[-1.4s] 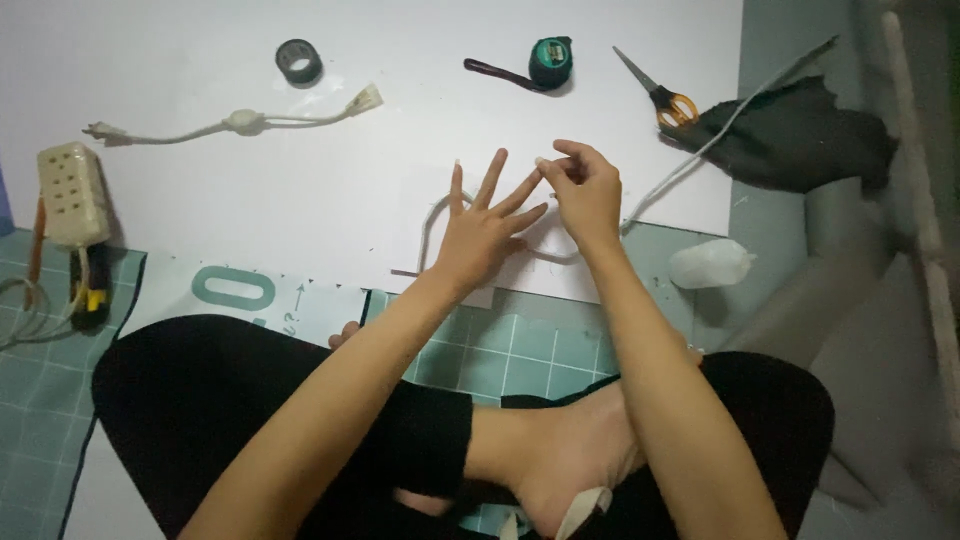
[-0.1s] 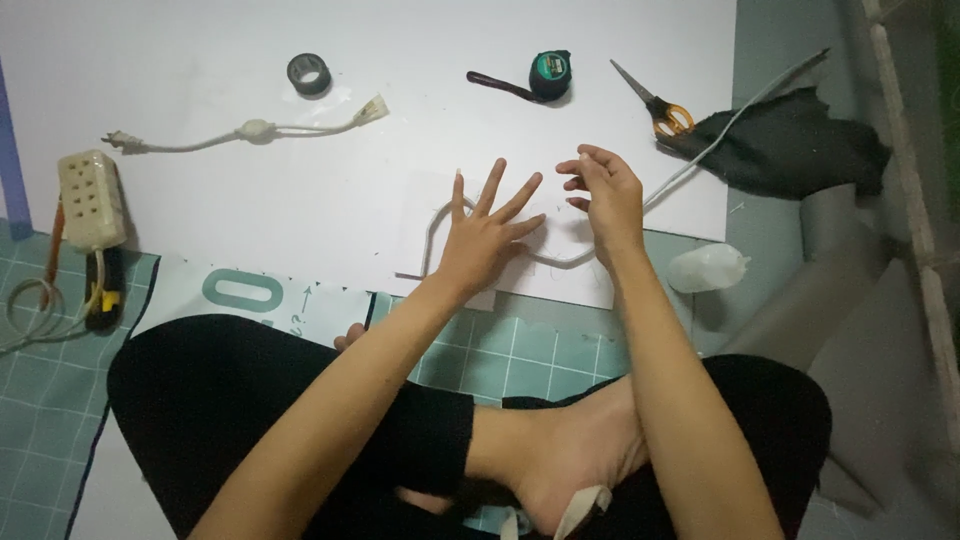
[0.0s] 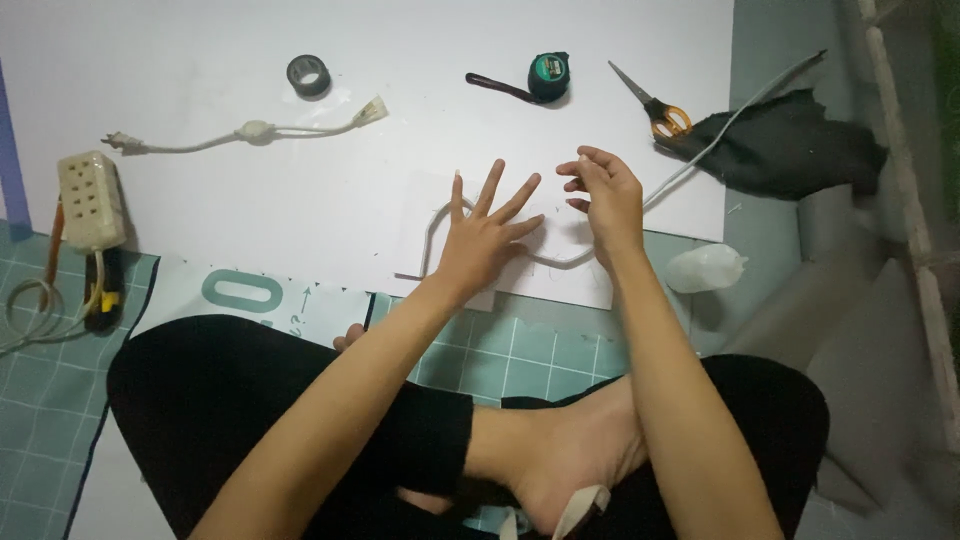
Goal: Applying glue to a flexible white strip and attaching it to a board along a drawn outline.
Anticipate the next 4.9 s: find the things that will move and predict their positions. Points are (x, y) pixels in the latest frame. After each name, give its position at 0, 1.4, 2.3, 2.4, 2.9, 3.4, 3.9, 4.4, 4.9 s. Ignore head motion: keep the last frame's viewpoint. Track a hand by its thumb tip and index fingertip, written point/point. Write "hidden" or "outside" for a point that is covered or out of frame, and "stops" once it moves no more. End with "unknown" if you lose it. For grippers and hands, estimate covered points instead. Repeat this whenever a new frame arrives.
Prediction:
left hand: (522, 249)/(542, 220) (531, 250)/(546, 221) (533, 250)/(549, 217) (531, 251)/(548, 218) (528, 247)/(546, 215) (529, 246)/(544, 214) (532, 245)/(546, 209) (539, 245)/(524, 190) (541, 246)/(518, 187)
right hand: (584, 161)/(580, 151) (770, 285)/(804, 253) (800, 267)/(825, 229) (748, 251)/(766, 209) (611, 266)/(659, 203) (608, 275)/(650, 222) (646, 247)/(675, 207) (638, 243)/(662, 215) (658, 240)/(665, 215)

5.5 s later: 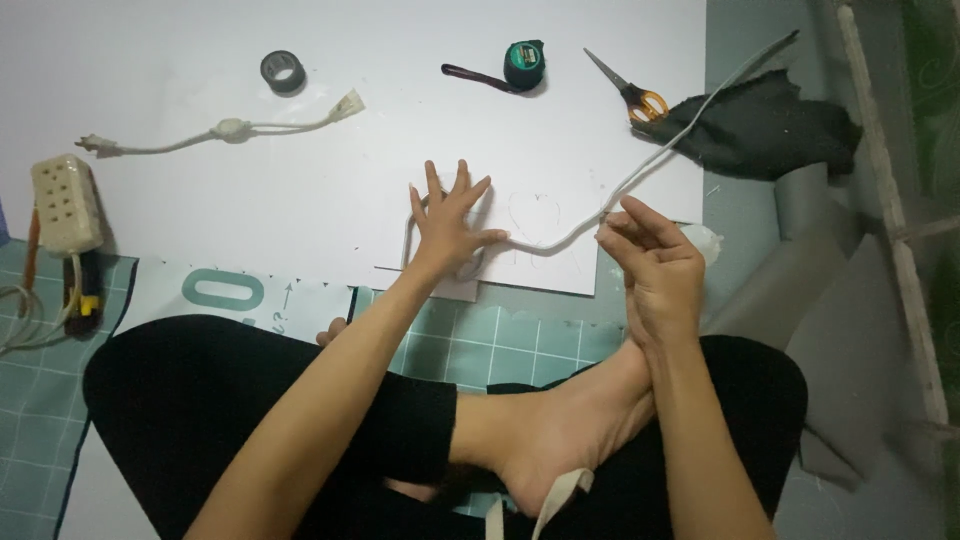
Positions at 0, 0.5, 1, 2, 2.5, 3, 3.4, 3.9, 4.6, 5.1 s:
translucent white glue bottle: (702, 243) (702, 243) (702, 243) (688, 254) (690, 256) (687, 252) (683, 252) (679, 252) (668, 252) (667, 251)
left hand: (510, 237)/(488, 182) (507, 233)/(491, 188) (493, 215)/(492, 195) (646, 269)/(642, 241) (642, 267)/(634, 254) (642, 266)/(634, 257) (637, 265)/(630, 252) (636, 262)/(628, 256) stops
right hand: (606, 237)/(630, 202) (622, 226)/(629, 207) (811, 229)/(806, 236) (639, 295)/(658, 238) (652, 293)/(664, 240) (653, 292)/(662, 233) (647, 290)/(660, 231) (641, 285)/(654, 232) stops

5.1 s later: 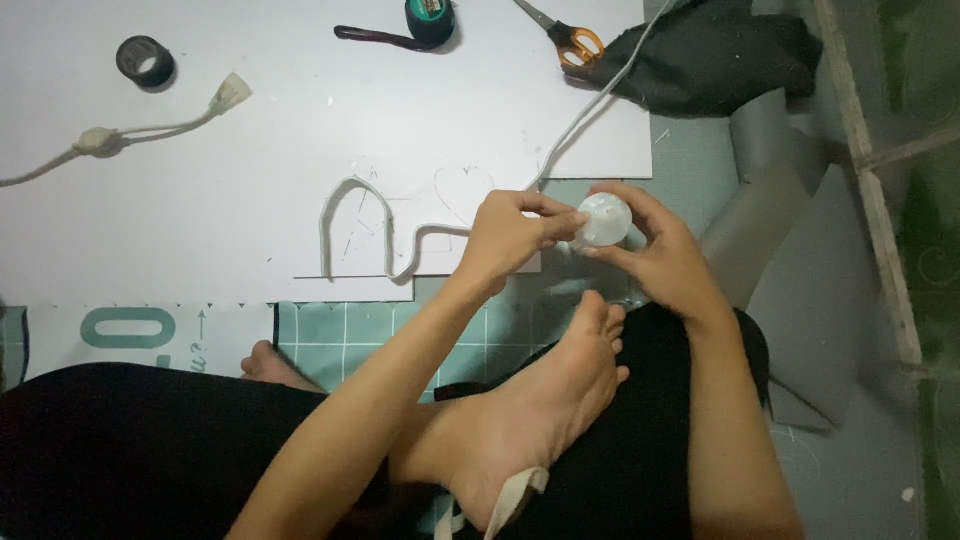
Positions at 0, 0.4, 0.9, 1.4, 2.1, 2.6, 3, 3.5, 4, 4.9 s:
translucent white glue bottle: (603, 220) (600, 221) (599, 222) (595, 224) (613, 201) (574, 185) stops
left hand: (581, 222)/(573, 219) (564, 208)/(562, 182) (574, 212)/(584, 185) (581, 202)/(585, 199) (524, 185)/(489, 146) (386, 222)/(375, 166) (380, 229)/(367, 185) (389, 233)/(399, 196) (341, 178)/(338, 162) (321, 181)/(325, 165)
right hand: (584, 255)/(594, 189) (585, 254)/(595, 189) (581, 253)/(589, 191) (584, 253)/(588, 188) (593, 224)/(620, 166) (644, 214)/(659, 176) (409, 234)/(411, 201) (449, 226)/(444, 224) (490, 182)/(475, 205) (753, 169)/(736, 165)

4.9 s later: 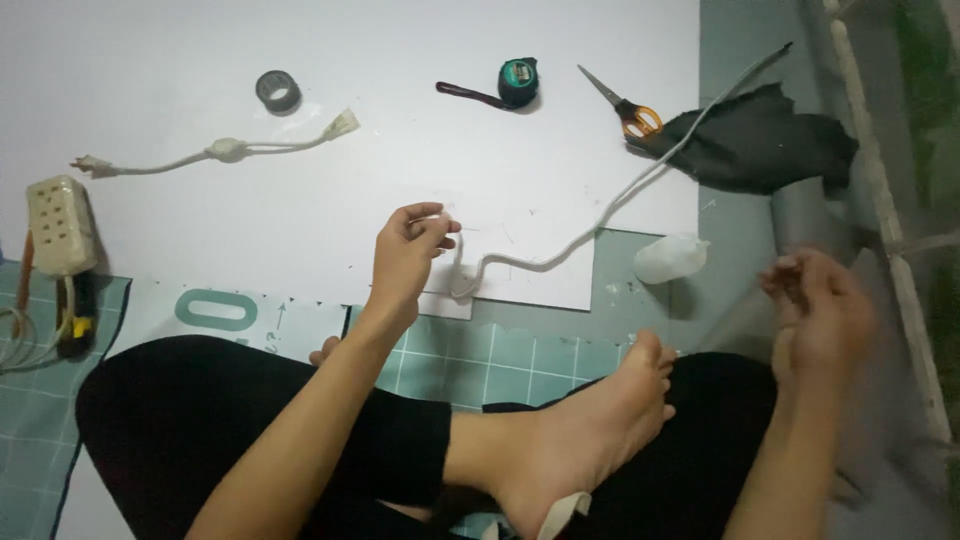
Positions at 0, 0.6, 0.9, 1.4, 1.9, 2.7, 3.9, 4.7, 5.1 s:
left hand: (443, 223)/(441, 210) (458, 230)/(459, 217) (461, 226)/(457, 216) (458, 232)/(461, 220) (459, 234)/(462, 220) (524, 287)/(514, 241) (469, 296)/(478, 230) (469, 298)/(444, 202) (474, 288)/(428, 203)
right hand: (820, 262)/(804, 257) (712, 281)/(706, 285) (704, 284)/(716, 280) (719, 286)/(719, 278) (711, 294)/(714, 279) (715, 278)/(707, 284) (700, 301)/(710, 289) (710, 287)/(721, 275) (715, 281)/(723, 289)

